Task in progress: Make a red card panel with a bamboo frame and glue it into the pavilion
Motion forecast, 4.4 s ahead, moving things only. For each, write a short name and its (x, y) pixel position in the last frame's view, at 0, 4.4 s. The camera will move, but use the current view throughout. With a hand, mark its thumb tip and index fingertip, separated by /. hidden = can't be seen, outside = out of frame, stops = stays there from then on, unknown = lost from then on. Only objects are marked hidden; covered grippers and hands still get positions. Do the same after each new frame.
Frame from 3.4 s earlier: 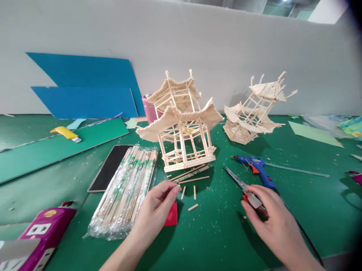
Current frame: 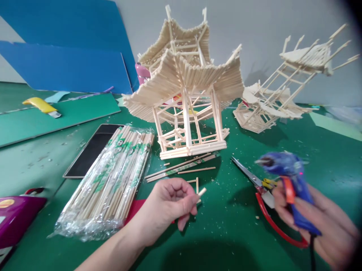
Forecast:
short bamboo stick: (201, 193) (190, 184)
left hand: (201, 196)/(193, 204) (192, 184)/(194, 191)

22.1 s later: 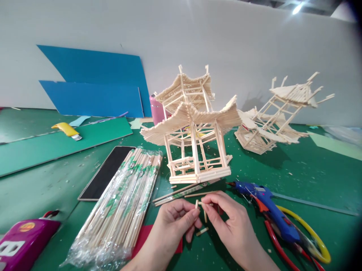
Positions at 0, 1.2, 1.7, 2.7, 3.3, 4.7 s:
short bamboo stick: (196, 205) (196, 205) (196, 204) (197, 206) (197, 206) (201, 198)
short bamboo stick: (201, 203) (205, 202) (205, 202) (204, 203) (204, 203) (209, 192)
left hand: (202, 207)/(200, 218) (201, 205)/(199, 215) (201, 206)/(199, 216) (201, 207)/(200, 218) (201, 208)/(200, 218) (199, 206)/(194, 225)
right hand: (208, 206)/(202, 207) (207, 206)/(202, 197) (207, 207)/(203, 199) (207, 205)/(202, 208) (207, 206)/(202, 208) (203, 210)/(201, 218)

